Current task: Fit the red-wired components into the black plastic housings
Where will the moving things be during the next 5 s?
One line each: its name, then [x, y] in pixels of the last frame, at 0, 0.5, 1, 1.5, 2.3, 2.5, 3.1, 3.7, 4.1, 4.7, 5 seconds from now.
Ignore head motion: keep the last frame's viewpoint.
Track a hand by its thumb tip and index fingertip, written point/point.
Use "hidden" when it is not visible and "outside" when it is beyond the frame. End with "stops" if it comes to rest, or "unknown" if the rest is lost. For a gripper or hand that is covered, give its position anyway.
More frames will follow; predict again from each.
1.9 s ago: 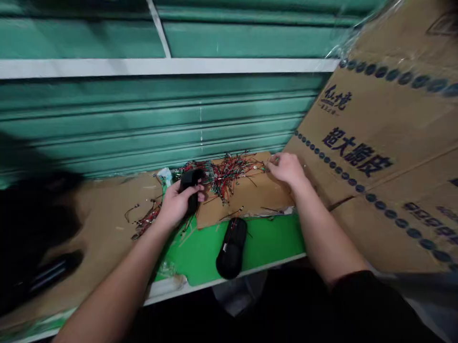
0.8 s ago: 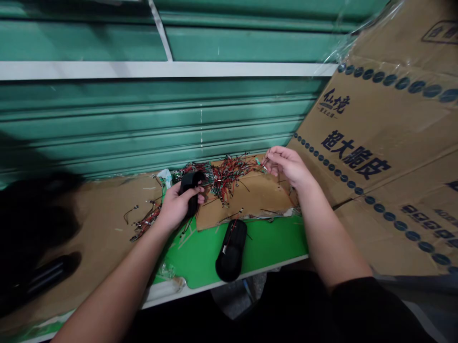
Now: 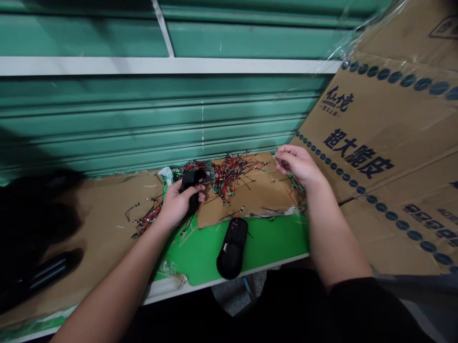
black plastic housing: [191, 189] [191, 189] [191, 189] [191, 189] [192, 188] [192, 189] [192, 189] [195, 190] [193, 184] [200, 188] [205, 191]
red-wired component: hidden [250, 176] [289, 178] hidden hidden hidden hidden hidden hidden hidden hidden
red-wired component: hidden hidden hidden hidden [261, 168] [261, 159] [249, 165] [236, 175] [231, 179] [217, 184] [217, 192]
left hand: [203, 187]/[201, 183] [203, 187]/[201, 183] [203, 187]/[201, 184] [203, 187]/[201, 183] [203, 187]/[201, 183] [203, 187]/[201, 184] [201, 183]/[201, 181] [207, 187]/[204, 181] [205, 177]/[202, 175] [216, 184]/[214, 184] [222, 194]/[216, 188]
right hand: [274, 155]/[279, 159] [254, 180]/[257, 179] [293, 178]/[290, 178] unknown

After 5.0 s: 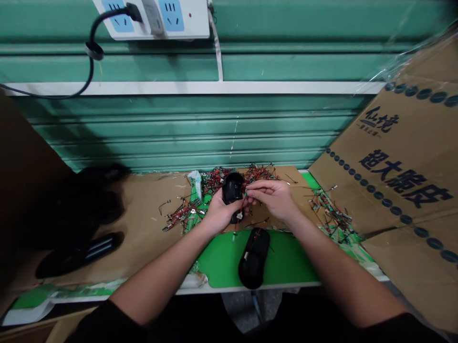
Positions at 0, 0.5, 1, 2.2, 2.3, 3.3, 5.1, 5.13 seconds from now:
black plastic housing: [233, 195] [238, 198] [238, 197] [229, 196] [228, 196] [246, 226] hidden hidden
red-wired component: [245, 198] [248, 208] [248, 208] [235, 207] [234, 206] [252, 237] hidden hidden
left hand: [251, 201]/[243, 194] [254, 208]/[241, 192] [252, 211]/[240, 193] [241, 191]/[232, 191] [240, 191]/[232, 191] [259, 223]/[254, 212] unknown
right hand: [248, 193]/[247, 189] [245, 196]/[243, 194] [243, 199]/[246, 193] [254, 186]/[256, 182] [254, 188]/[255, 184] [266, 245]/[251, 227] [247, 198]/[247, 194] [247, 199]/[247, 195]

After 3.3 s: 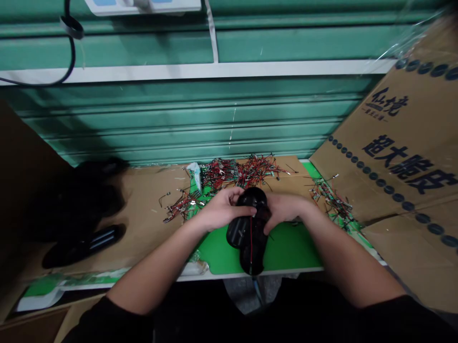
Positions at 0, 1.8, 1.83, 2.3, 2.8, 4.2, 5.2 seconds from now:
black plastic housing: [84, 246] [84, 246] [84, 246] [84, 246] [84, 246] [233, 176] [231, 180]
red-wired component: hidden hidden hidden hidden hidden [275, 174] [257, 179]
right hand: [265, 234]/[251, 217] [246, 189]/[246, 185] [245, 189]/[246, 185] [243, 195]/[243, 191] [245, 194]/[243, 192] [276, 175]/[282, 176] [262, 176]/[260, 174]

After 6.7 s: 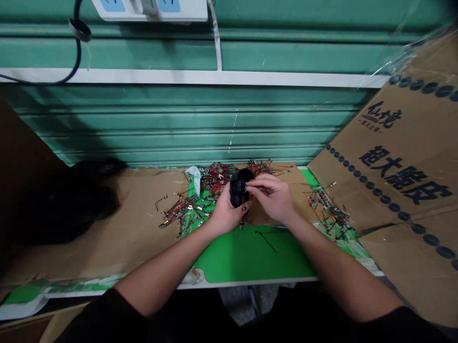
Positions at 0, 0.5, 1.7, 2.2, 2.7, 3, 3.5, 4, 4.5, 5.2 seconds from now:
black plastic housing: [241, 191] [242, 191] [247, 194] [247, 249] [243, 250] stops
black plastic housing: hidden hidden hidden hidden hidden hidden [213, 177] [212, 164] [218, 167] [223, 173]
red-wired component: [245, 198] [246, 205] [247, 219] [257, 256] [248, 237] stops
red-wired component: hidden hidden hidden hidden hidden [264, 183] [272, 177] [289, 155] [276, 164] [270, 170]
left hand: [256, 204]/[245, 185] [251, 208]/[245, 188] [254, 217]/[243, 194] [156, 175]/[140, 174] unknown
right hand: [248, 188]/[246, 186] [247, 190]/[251, 186] [248, 194]/[252, 184] [242, 234]/[231, 227] [239, 233]/[231, 227] [266, 186]/[266, 189] [273, 184]/[273, 181] [286, 164]/[284, 159] [283, 162]/[275, 158] [273, 166]/[271, 167]

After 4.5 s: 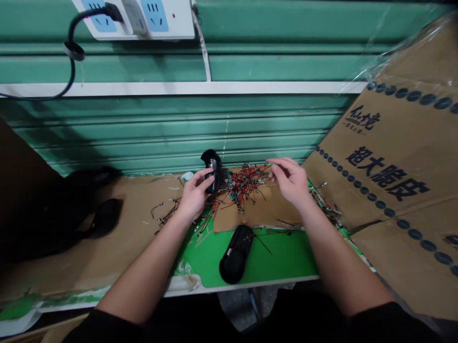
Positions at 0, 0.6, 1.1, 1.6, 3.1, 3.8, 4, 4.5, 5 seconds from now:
black plastic housing: [212, 171] [217, 177] [223, 181] [214, 179] [214, 180] [233, 184] [235, 185] [221, 181] [217, 182]
red-wired component: [268, 167] [262, 173] [254, 180] hidden hidden hidden hidden hidden hidden
red-wired component: hidden hidden hidden hidden [266, 173] [255, 178] [254, 179] [246, 183] [237, 189]
left hand: [216, 176]/[213, 171] [224, 183]/[218, 176] [230, 187]/[225, 181] [222, 184]/[215, 179] [227, 187]/[217, 180] [248, 195]/[236, 185] [251, 196]/[239, 186] [236, 185]/[228, 181] [229, 183]/[227, 183]
right hand: [275, 165]/[268, 161] [264, 169]/[263, 170] [256, 178]/[253, 176] [301, 182]/[304, 179] [271, 165]/[274, 168] [263, 167]/[263, 172] [262, 169]/[261, 173] [249, 180]/[251, 173] [239, 193]/[239, 189]

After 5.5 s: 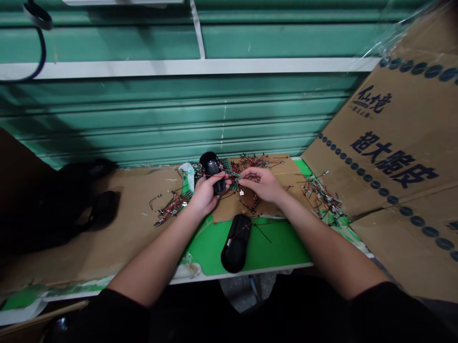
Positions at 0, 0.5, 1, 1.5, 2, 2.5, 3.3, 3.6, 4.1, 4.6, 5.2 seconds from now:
black plastic housing: [213, 172] [210, 169] [209, 169] [224, 175] [223, 177] [227, 177] [225, 175] [220, 175] stops
red-wired component: [235, 176] [238, 172] [238, 173] [238, 177] [239, 177] [246, 176] [245, 175] [238, 180] [241, 181] [247, 175] [253, 168]
left hand: [226, 174]/[224, 173] [224, 172]/[222, 169] [226, 173]/[218, 170] [240, 184]/[229, 173] [237, 180]/[229, 176] [244, 187]/[235, 174] [240, 184]/[228, 178] [237, 184]/[228, 179] [240, 191]/[231, 182] [238, 191]/[226, 175] [233, 181]/[226, 178]
right hand: [238, 182]/[240, 180] [244, 174]/[246, 171] [248, 180]/[246, 173] [240, 178]/[240, 178] [242, 175]/[242, 179] [249, 174]/[247, 178] [249, 175]/[249, 175] [244, 184]/[240, 180] [241, 187]/[236, 185] [245, 174]/[248, 172] [251, 166]/[254, 169]

